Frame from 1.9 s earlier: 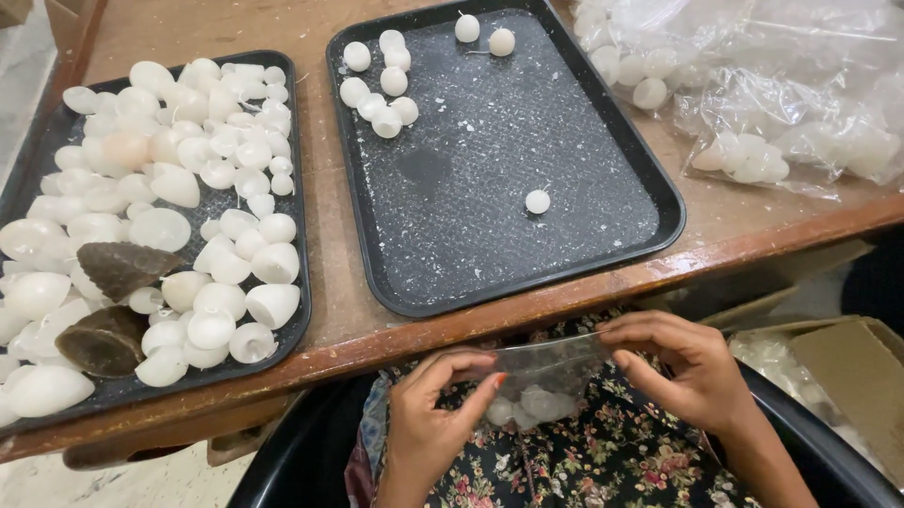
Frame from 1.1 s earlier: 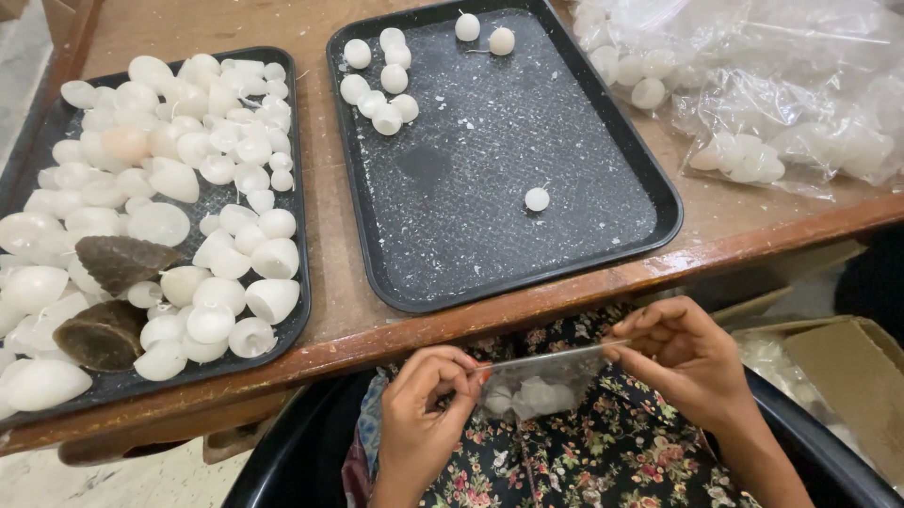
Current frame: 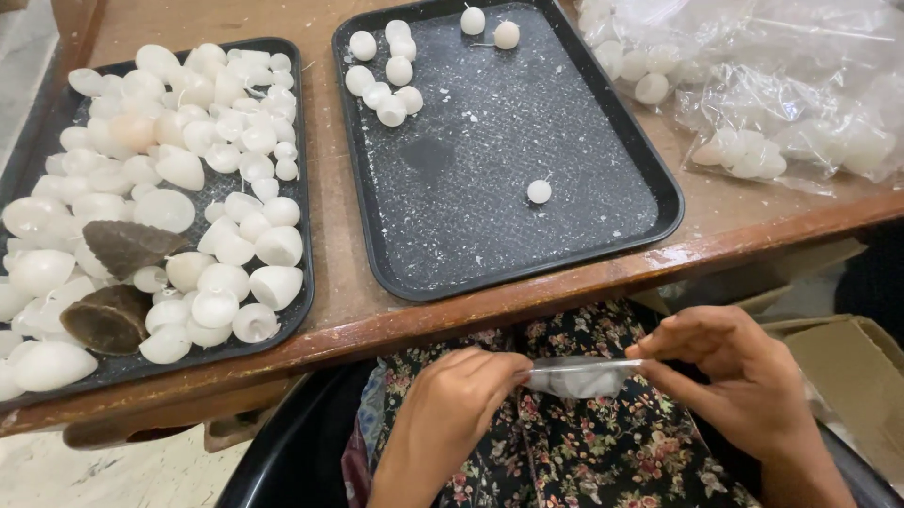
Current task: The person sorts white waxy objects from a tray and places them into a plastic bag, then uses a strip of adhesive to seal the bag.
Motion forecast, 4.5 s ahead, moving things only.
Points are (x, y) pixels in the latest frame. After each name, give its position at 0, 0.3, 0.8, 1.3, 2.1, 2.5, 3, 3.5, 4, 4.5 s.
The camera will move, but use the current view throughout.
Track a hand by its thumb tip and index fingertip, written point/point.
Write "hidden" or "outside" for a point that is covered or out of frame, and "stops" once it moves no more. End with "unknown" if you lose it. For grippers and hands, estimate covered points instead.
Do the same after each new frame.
clear plastic bag of wax candles: (579, 378) (573, 368) (546, 363) (542, 371) (544, 368) (555, 364) (555, 360) (560, 361) (559, 358) (542, 360)
left hand: (518, 381)/(520, 363) (523, 381)/(524, 352) (511, 382)/(519, 334) (519, 395)/(529, 342) (522, 381)/(523, 375) (524, 374)/(529, 361) (530, 374)/(533, 358) (531, 375)/(534, 360) (532, 372)/(536, 361) (523, 370)/(526, 357)
right hand: (654, 370)/(669, 324) (650, 359)/(659, 312) (562, 386)/(572, 324) (536, 393)/(541, 350) (544, 396)/(533, 326) (547, 380)/(538, 311) (543, 373)/(546, 322) (554, 380)/(544, 305) (548, 380)/(543, 312) (554, 372)/(550, 304)

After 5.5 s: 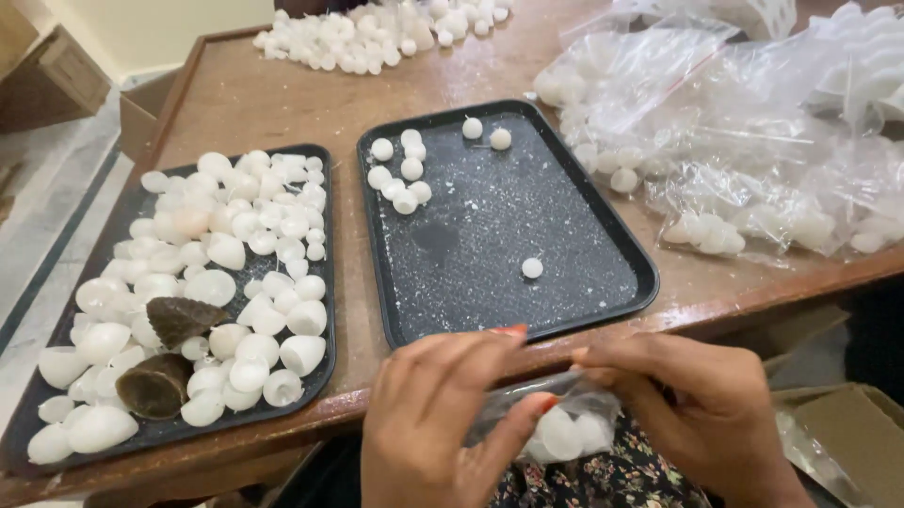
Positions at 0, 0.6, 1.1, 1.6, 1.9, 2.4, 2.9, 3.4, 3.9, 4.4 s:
clear plastic bag of wax candles: (554, 421) (539, 228) (507, 241) (583, 92) (619, 128) (618, 165) (618, 165) (618, 165) (618, 165) hidden
round cream wax candle: (500, 138) (500, 138) (500, 138) (500, 138) (500, 138) (500, 138) (474, 150) (463, 166) (449, 184) (416, 193)
round white wax candle: (472, 128) (472, 128) (472, 128) (472, 128) (472, 128) (472, 128) (472, 128) (437, 139) (412, 177) (412, 177)
left hand: (536, 390)/(506, 340) (465, 213)/(478, 179) (427, 204)/(439, 163) (416, 208)/(405, 177) (422, 215)/(410, 182) (441, 217)/(432, 187) (451, 230)/(451, 224) (465, 243)/(457, 240) (466, 236)/(460, 224) (371, 287)/(361, 269)
right hand: (614, 359)/(600, 339) (617, 170)/(608, 163) (554, 249)/(547, 210) (633, 108)/(627, 108) (665, 151)/(664, 150) (546, 232)/(562, 184) (466, 151)/(457, 142) (419, 145)/(431, 127) (446, 171)/(444, 162) (453, 175)/(443, 156)

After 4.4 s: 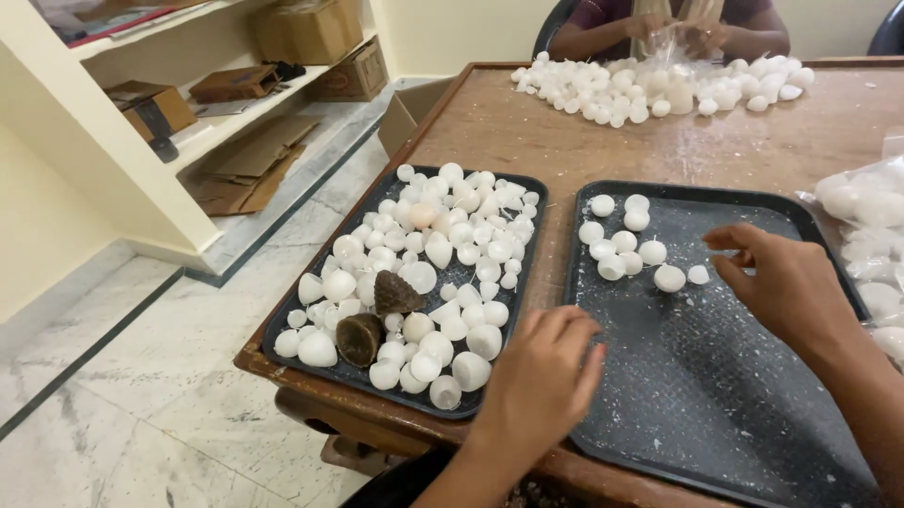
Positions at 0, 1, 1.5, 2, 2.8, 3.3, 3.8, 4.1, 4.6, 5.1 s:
black tray full of wax candles: (417, 282) (422, 267) (456, 265) (457, 273) stops
small white wax candle: (698, 275) (698, 275) (698, 275) (698, 275) (698, 275) (698, 275) (698, 275) (698, 275) (698, 275) (746, 275)
small white wax candle: hidden hidden hidden hidden hidden hidden (621, 250) (667, 311) (595, 350) (595, 350)
small white wax candle: hidden hidden hidden hidden hidden hidden (643, 247) (687, 312) (616, 350) (616, 350)
small off-white wax candle: hidden hidden hidden hidden hidden hidden hidden (671, 327) (631, 395) (631, 395)
left hand: (599, 354)/(593, 330) (321, 221)/(328, 238) (352, 225)/(355, 243) (394, 193)/(401, 185) (426, 239)/(435, 231) (426, 238)/(434, 233) (426, 234)/(432, 232) (430, 234)/(436, 231) stops
right hand: (719, 262)/(716, 236) (641, 301)/(635, 289) (637, 304)/(634, 289) (562, 276)/(566, 268) (540, 260)/(549, 245) (478, 268)/(481, 260) (593, 255)/(607, 249) (646, 322)/(643, 305) (599, 344)/(592, 318) (713, 291)/(718, 289)

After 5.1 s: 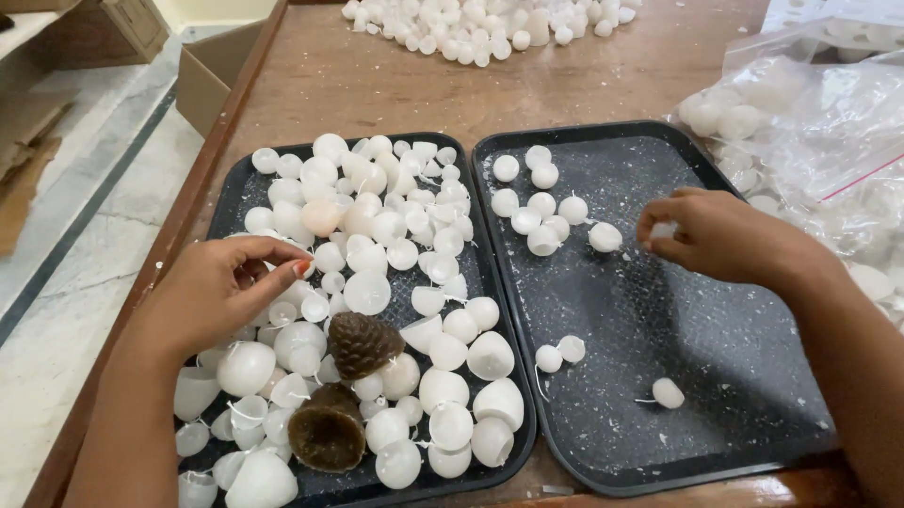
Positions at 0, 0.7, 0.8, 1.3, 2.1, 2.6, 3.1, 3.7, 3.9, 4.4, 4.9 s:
small white wax candle: (661, 230) (565, 403) stops
round cream wax candle: (605, 237) (605, 237) (596, 242) (678, 235) (700, 239) stops
round white wax candle: (542, 241) (542, 241) (542, 241) (542, 241) (562, 257) (687, 240) (688, 251) stops
round white wax candle: (525, 220) (525, 220) (525, 220) (525, 220) (525, 220) (525, 220) (525, 220) (604, 218) (631, 217) (699, 215) (663, 227)
round white wax candle: (557, 227) (557, 227) (557, 227) (557, 227) (557, 227) (557, 227) (557, 227) (557, 227) (557, 227) (557, 227) (580, 239)
left hand: (309, 268)/(307, 265) (304, 271)/(305, 266) (308, 272)/(304, 268) (307, 268)/(305, 265) (304, 266)/(300, 263) (311, 266)/(308, 261) (539, 245)/(533, 207) (545, 240)/(532, 211) (552, 221)/(538, 208) (618, 188)/(608, 173) (590, 253)/(587, 226)
right hand: (638, 254)/(637, 249) (590, 324)/(569, 284) (584, 267)/(579, 232) (673, 222)/(662, 225) (553, 276)/(541, 244) (670, 252)/(664, 228) (668, 222)/(668, 203) (711, 209)/(706, 196) (723, 206)/(716, 192) (682, 222)/(673, 207) (720, 201)/(688, 181)

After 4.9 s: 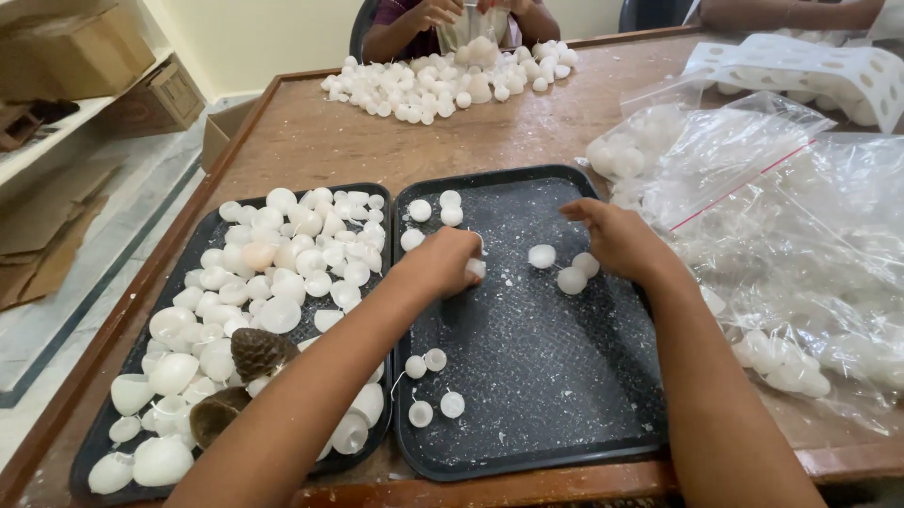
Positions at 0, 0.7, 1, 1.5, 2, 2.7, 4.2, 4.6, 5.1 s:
round white wax candle: (472, 240) (472, 240) (472, 240) (472, 240) (472, 240) hidden (570, 245) stops
round white wax candle: (542, 255) (555, 232) (550, 236) (551, 232) (572, 247) (594, 245) stops
round white wax candle: (476, 268) (547, 269) (544, 268) (546, 270) (545, 270) (565, 262) stops
round white wax candle: (447, 238) (447, 238) (447, 238) (447, 238) (447, 238) hidden (449, 236) (486, 246) (485, 262)
left hand: (478, 281)/(479, 257) (541, 284)/(533, 248) (549, 290)/(538, 246) (551, 296)/(529, 242) (559, 310)/(537, 244) (520, 281)/(516, 209) (457, 245)/(445, 217) (489, 255)/(473, 210) (445, 246)/(449, 208)
right hand: (586, 231)/(561, 214) (557, 248)/(545, 232) (582, 240)/(561, 229) (562, 243)/(537, 224) (586, 240)/(571, 233) (613, 229)/(586, 207) (543, 261)/(551, 229) (552, 238)/(552, 208) (490, 286)/(477, 250)

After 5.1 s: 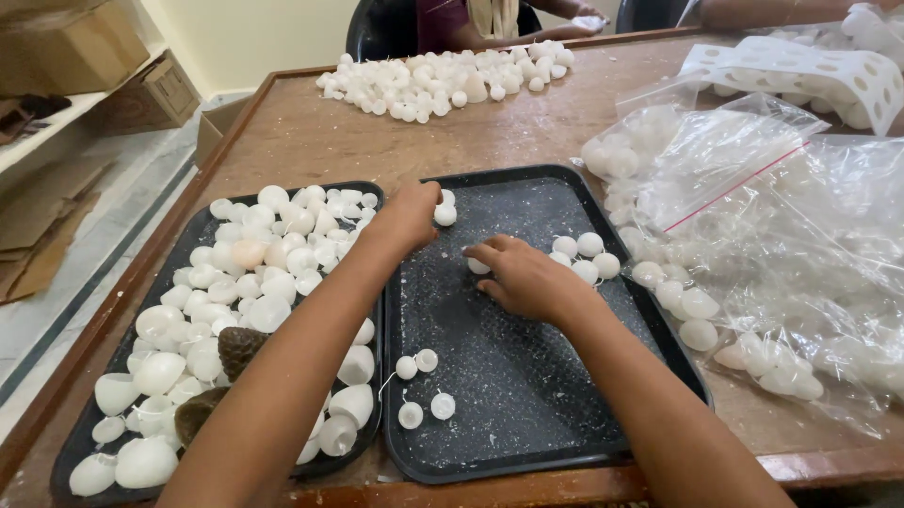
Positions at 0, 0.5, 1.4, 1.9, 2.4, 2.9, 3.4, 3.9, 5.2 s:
round white wax candle: (479, 262) (484, 269) (484, 271) (438, 290) (432, 286) stops
round white wax candle: (408, 222) (408, 222) (408, 222) (408, 222) (408, 222) (404, 261) (407, 255) (412, 257) (401, 265)
round white wax candle: (445, 214) (445, 214) (445, 214) (445, 214) (445, 214) (445, 214) (445, 214) (445, 214) (457, 265)
left hand: (439, 246)/(443, 208) (441, 213)/(442, 201) (433, 297)/(422, 263) (403, 316)/(401, 267) (334, 235)/(328, 221) (319, 230)/(312, 230) (323, 238)/(318, 238) (335, 239)/(328, 240) (332, 240)/(326, 244)
right hand: (483, 287)/(470, 251) (488, 283)/(471, 258) (486, 289)/(472, 266) (437, 311)/(426, 278) (407, 245)/(410, 225) (420, 256)/(416, 245) (403, 262)/(398, 244) (423, 261)/(416, 243) (439, 265)/(426, 250)

